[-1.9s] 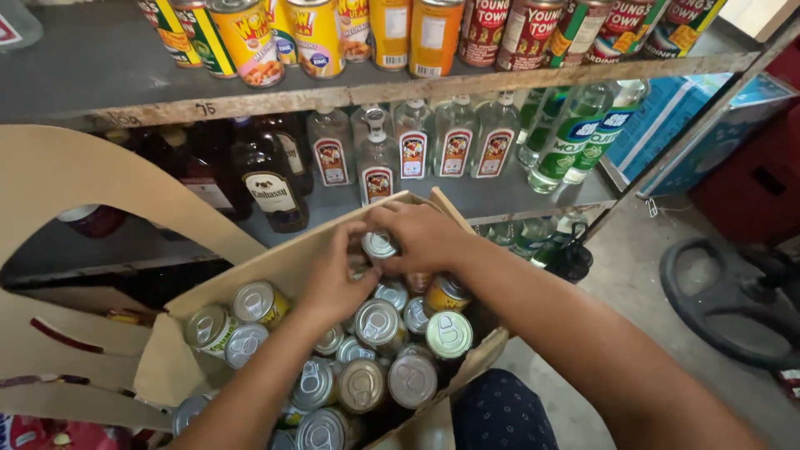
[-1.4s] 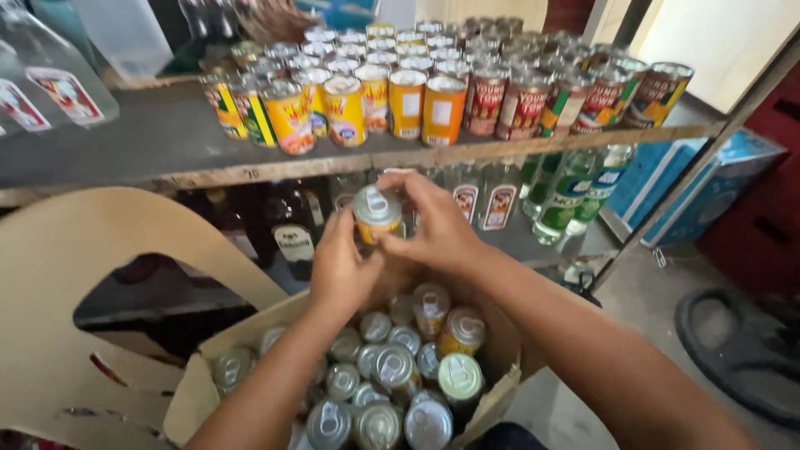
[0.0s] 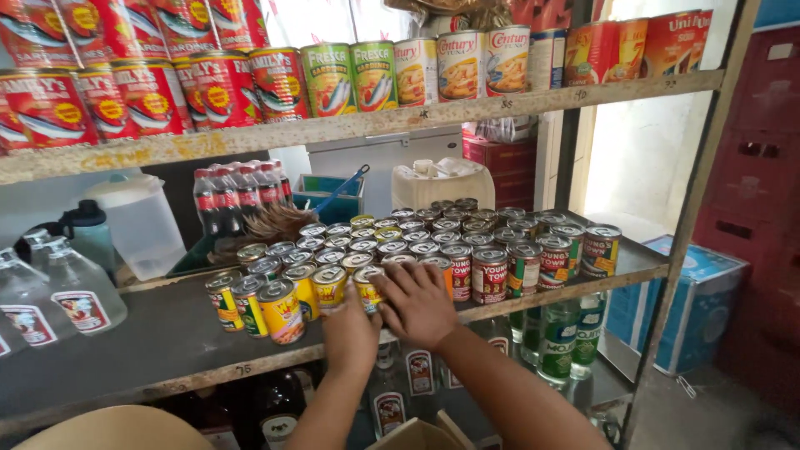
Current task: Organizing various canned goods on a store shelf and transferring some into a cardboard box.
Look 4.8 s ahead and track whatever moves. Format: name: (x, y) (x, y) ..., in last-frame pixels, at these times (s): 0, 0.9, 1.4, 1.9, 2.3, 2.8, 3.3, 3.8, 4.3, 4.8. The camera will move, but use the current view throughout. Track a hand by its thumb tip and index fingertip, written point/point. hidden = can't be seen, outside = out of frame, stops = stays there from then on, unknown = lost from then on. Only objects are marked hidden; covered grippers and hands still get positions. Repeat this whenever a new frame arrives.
yellow Wow Ulam afritada can: (369, 289) (398, 285) (414, 282) (424, 274) stops
yellow and pink Wow Ulam can: hidden hidden hidden hidden outside (380, 412) (371, 279) (381, 266) (378, 270) (385, 286)
left hand: (379, 309)/(347, 279) (393, 307)/(370, 276) (393, 368)/(381, 330) outside outside (396, 443)/(363, 401) (379, 286)/(360, 263) (370, 275)/(362, 262) (384, 307)/(375, 298) (352, 431)/(343, 403)
right hand: (381, 307)/(373, 274) (408, 316)/(400, 274) (405, 320)/(400, 283) outside outside (376, 432)/(382, 390) (379, 287)/(379, 271) (390, 275)/(387, 262) (390, 281)/(387, 250) (360, 427)/(353, 402)

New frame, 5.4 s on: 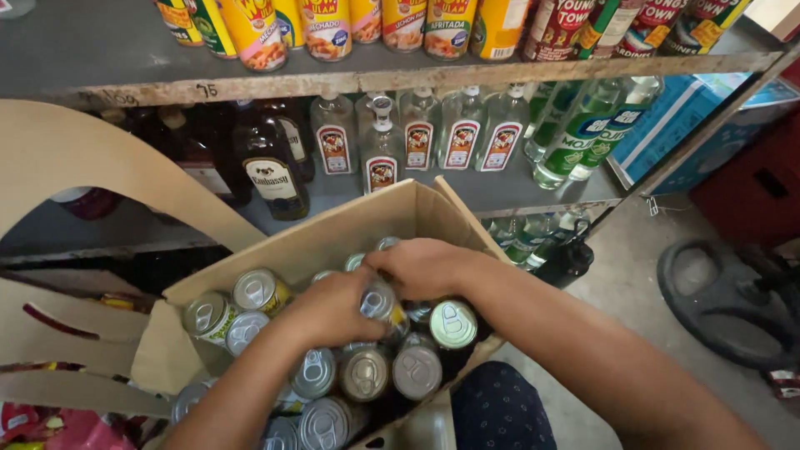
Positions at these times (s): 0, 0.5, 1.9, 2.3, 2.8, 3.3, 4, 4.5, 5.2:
yellow Wow Ulam can: (381, 306) (359, 195) outside (371, 0) stops
yellow Wow Ulam afritada can: (448, 280) (448, 280) (448, 280) (448, 280) (461, 287) (421, 274) (373, 254) (326, 103) hidden
left hand: (386, 337)/(375, 284) (371, 229)/(356, 181) outside (338, 86)/(331, 50) (479, 344)/(470, 268) (444, 290)/(422, 261) (382, 247)/(345, 228) (318, 127)/(278, 70) (255, 10)/outside
right hand: (392, 295)/(370, 275) (370, 234)/(357, 166) outside (379, 52)/(376, 7) (379, 200)/(359, 195) (382, 247)/(370, 244) (387, 273)/(354, 230) (335, 131)/(319, 37) (261, 5)/outside

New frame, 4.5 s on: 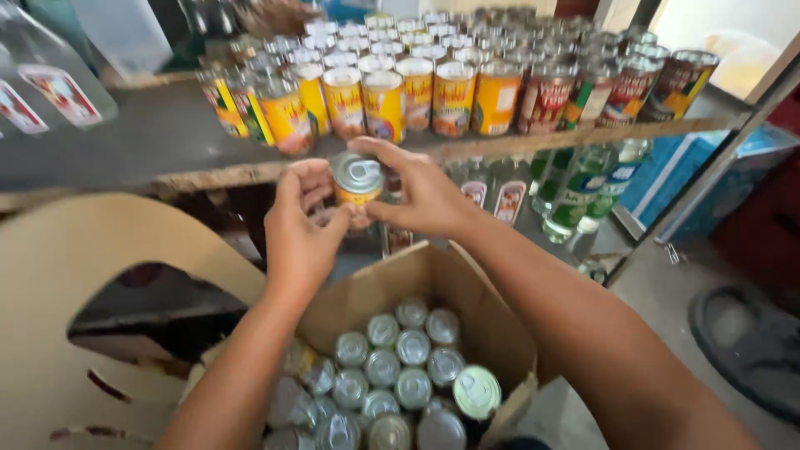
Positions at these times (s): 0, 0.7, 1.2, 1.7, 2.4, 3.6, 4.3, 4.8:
yellow Wow Ulam afritada can: (358, 188) hidden hidden (318, 111) stops
white and green Young's Town can: (476, 392) (476, 392) (476, 392) (476, 392) (481, 398) (404, 341) (346, 340) (346, 340)
white-label can with silver lid: (440, 431) (440, 431) (440, 431) (440, 431) (440, 431) (445, 440) (433, 388) (441, 442)
left hand: (353, 208)/(323, 168) (305, 124)/(297, 55) (306, 123)/(286, 53) (328, 164)/(273, 98) (465, 413)/(455, 356) outside/(463, 404) (411, 349)/(404, 359) (390, 394)/(389, 346)
right hand: (366, 211)/(355, 144) (311, 121)/(312, 71) (308, 113)/(304, 59) (374, 213)/(366, 176) (491, 417)/(454, 384) (430, 350)/(413, 302) (438, 400)/(417, 346) (435, 383)/(428, 358)

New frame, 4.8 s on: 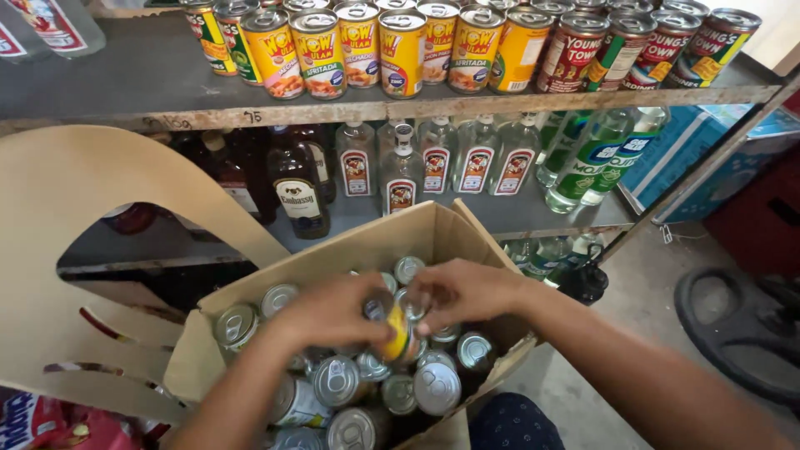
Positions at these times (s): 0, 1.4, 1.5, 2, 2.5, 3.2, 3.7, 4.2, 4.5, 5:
yellow Wow Ulam can: (402, 54) (398, 23) (394, 21) hidden hidden (419, 59) stops
yellow Wow Ulam can: (394, 329) (359, 29) (355, 31) (369, 42) (366, 63) stops
yellow Wow Ulam afritada can: hidden hidden hidden hidden hidden hidden (348, 352) (346, 297) (371, 229) (479, 33)
left hand: (383, 349)/(384, 303) (357, 57)/(334, 16) (353, 56)/(331, 21) (362, 67)/(350, 47) (368, 135)/(351, 97) (345, 420)/(331, 371) (335, 355)/(324, 321) (354, 301)/(332, 278) (364, 273)/(350, 228) (415, 95)/(398, 34)
right hand: (429, 340)/(422, 317) (359, 71)/outside (357, 69)/outside (370, 81)/(382, 8) (374, 108)/(366, 43) (344, 276)/(326, 246) (370, 386)/(331, 349) (371, 342)/(350, 304) (363, 270)/(356, 205) (438, 73)/(493, 5)

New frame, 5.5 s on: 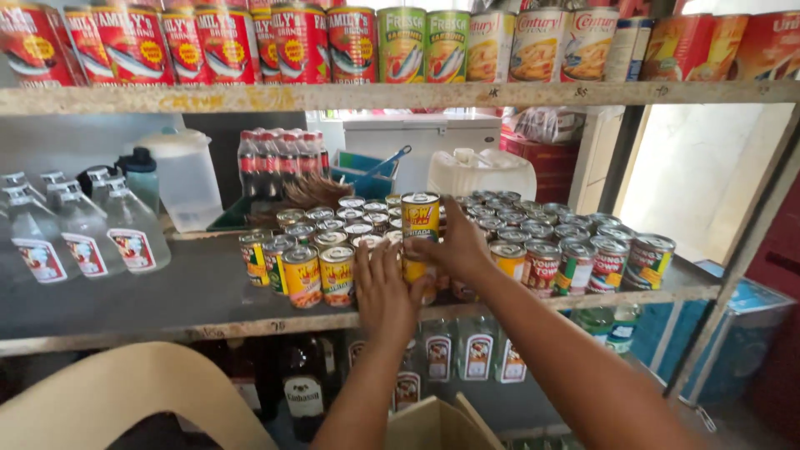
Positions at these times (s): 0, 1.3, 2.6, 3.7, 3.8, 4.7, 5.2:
yellow Wow Ulam afritada can: (420, 222) hidden hidden (431, 235) (431, 235) (400, 202) (402, 208)
yellow Wow Ulam can: hidden hidden outside (448, 333) (470, 263) (457, 208) (458, 209)
left hand: (428, 276)/(395, 244) outside outside (451, 378)/(425, 329) (460, 316)/(417, 262) (426, 222)/(382, 215) (419, 232)/(371, 205)
right hand: (410, 248)/(441, 198) outside outside (444, 375)/(442, 330) (455, 296)/(469, 263) (446, 225)/(467, 205) (447, 230)/(469, 204)

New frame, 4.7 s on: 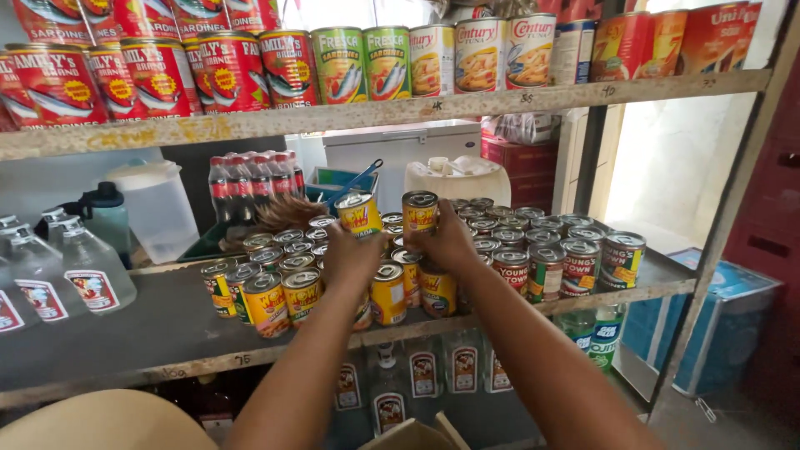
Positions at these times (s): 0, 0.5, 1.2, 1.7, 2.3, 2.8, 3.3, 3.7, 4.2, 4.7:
left hand: (387, 233)/(343, 228) (382, 243)/(332, 218) (384, 245)/(350, 223) (383, 247)/(339, 225) (384, 246)/(340, 228) (395, 238)/(339, 226) (391, 231)/(317, 212) (376, 259)/(356, 243) outside outside
right hand: (409, 234)/(430, 211) (411, 239)/(433, 209) (397, 230)/(422, 201) (398, 235)/(424, 206) (397, 233)/(422, 203) (395, 227)/(432, 193) (390, 300)/(408, 257) (387, 423)/(387, 398) outside outside

